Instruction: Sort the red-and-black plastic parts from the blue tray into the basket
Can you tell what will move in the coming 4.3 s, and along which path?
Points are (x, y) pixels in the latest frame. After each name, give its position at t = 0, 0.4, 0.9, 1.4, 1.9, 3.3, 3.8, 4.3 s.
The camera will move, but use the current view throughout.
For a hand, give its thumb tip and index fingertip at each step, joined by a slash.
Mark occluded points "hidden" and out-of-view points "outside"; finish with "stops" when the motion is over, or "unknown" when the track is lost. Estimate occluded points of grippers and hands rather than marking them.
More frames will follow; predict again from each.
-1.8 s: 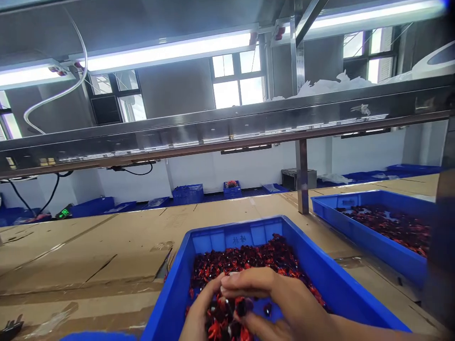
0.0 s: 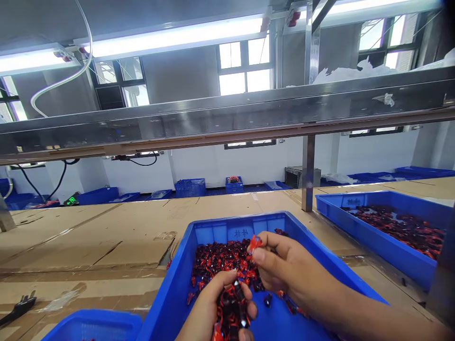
handful of red-and-black plastic parts: (232, 311) (237, 315) (235, 316) (237, 319) stops
small bunch of red-and-black plastic parts: (255, 244) (279, 240) (275, 269) (271, 300) (270, 300) (277, 285) (267, 311) (269, 317)
left hand: (237, 268)/(249, 297) (245, 269)/(252, 306) (242, 268)/(252, 303) (243, 272)/(252, 296) (238, 261)/(255, 298) (239, 260)/(254, 304) unknown
right hand: (251, 252)/(256, 261) (283, 235)/(282, 242) (244, 265)/(244, 280) (244, 328)/(242, 302) (243, 308)/(233, 294) (251, 254)/(252, 274) (241, 334)/(248, 313) (248, 332)/(241, 316)

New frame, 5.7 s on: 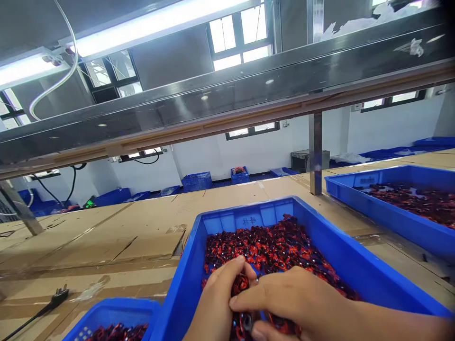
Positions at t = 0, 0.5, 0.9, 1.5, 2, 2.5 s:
handful of red-and-black plastic parts: (242, 308) (251, 317) (250, 315) (248, 319) (250, 317) (248, 312)
small bunch of red-and-black plastic parts: (283, 324) (289, 309) (289, 303) (280, 305) (281, 296) (294, 298)
left hand: (248, 250)/(255, 281) (266, 281)/(261, 292) (288, 309)/(273, 301) (257, 276)/(261, 291) (258, 273)/(264, 294) (254, 261)/(260, 290)
right hand: (263, 331)/(233, 316) (265, 300)/(240, 288) (267, 305)/(241, 288) (258, 299)/(235, 286) (262, 296)/(239, 282) (264, 266)/(263, 296)

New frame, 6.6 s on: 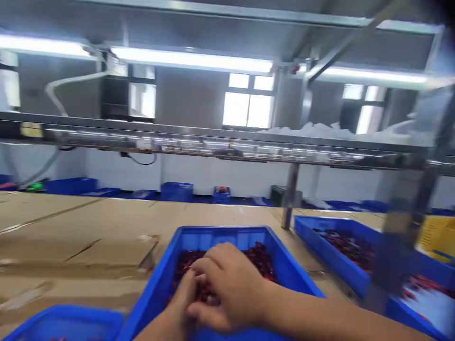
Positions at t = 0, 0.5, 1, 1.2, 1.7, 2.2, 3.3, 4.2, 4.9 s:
handful of red-and-black plastic parts: hidden hidden (216, 304) (217, 306) (218, 303) (220, 300) (226, 281) (231, 295) (214, 294)
small bunch of red-and-black plastic parts: hidden hidden hidden hidden hidden hidden (261, 291) (250, 294) (256, 250)

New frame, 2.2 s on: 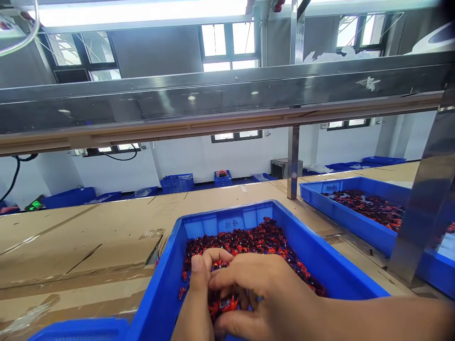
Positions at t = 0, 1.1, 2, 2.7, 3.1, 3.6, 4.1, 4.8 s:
handful of red-and-black plastic parts: (222, 303) (222, 284) (232, 300) (213, 297) (217, 316) (222, 309) (218, 279) (224, 275)
small bunch of red-and-black plastic parts: hidden (272, 292) (258, 299) (259, 231) (258, 236) (258, 243) (257, 251) (260, 241)
left hand: (197, 248)/(228, 262) (209, 280)/(219, 279) (227, 297)/(229, 297) (201, 240)/(230, 256) (187, 248)/(229, 252) (237, 279)/(239, 294) (215, 246)/(221, 299) (224, 252)/(238, 247)
right hand: (218, 333)/(207, 298) outside/(256, 289) outside/(224, 300) (247, 214)/(243, 235) outside/(212, 315) (241, 279)/(235, 281) (248, 257)/(238, 247) (238, 257)/(234, 246)

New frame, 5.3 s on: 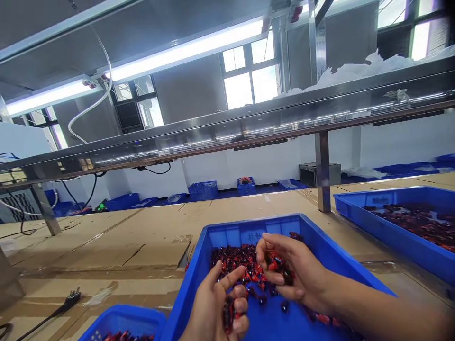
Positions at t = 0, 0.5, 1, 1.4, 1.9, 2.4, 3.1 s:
handful of red-and-black plastic parts: (228, 313) (241, 310) (243, 295) (243, 278) (243, 283) (244, 290) hidden
small bunch of red-and-black plastic parts: (279, 267) (275, 270) (270, 275) (265, 280) (266, 307) (276, 288) (288, 234)
left hand: (223, 259)/(244, 267) (240, 294)/(251, 272) (258, 281)/(262, 260) (257, 283)/(257, 269) unknown
right hand: (259, 237)/(261, 262) (252, 334)/(252, 317) (254, 278)/(243, 275) (258, 290)/(246, 268) (266, 331)/(248, 296) (256, 306)/(247, 286) (280, 217)/(278, 227)

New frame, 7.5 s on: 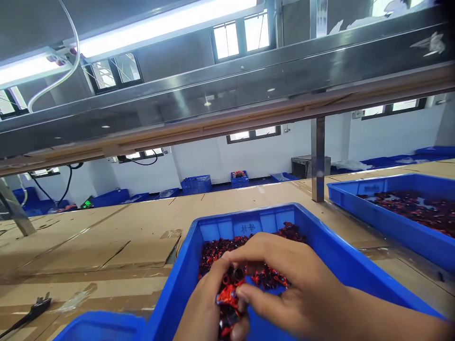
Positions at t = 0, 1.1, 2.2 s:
handful of red-and-black plastic parts: (230, 298) (221, 313) (227, 303)
left hand: (233, 248)/(241, 303) (238, 263)/(240, 303) (230, 244)/(238, 281)
right hand: (246, 289)/(229, 264) (274, 257)/(261, 257) (246, 320)/(231, 307)

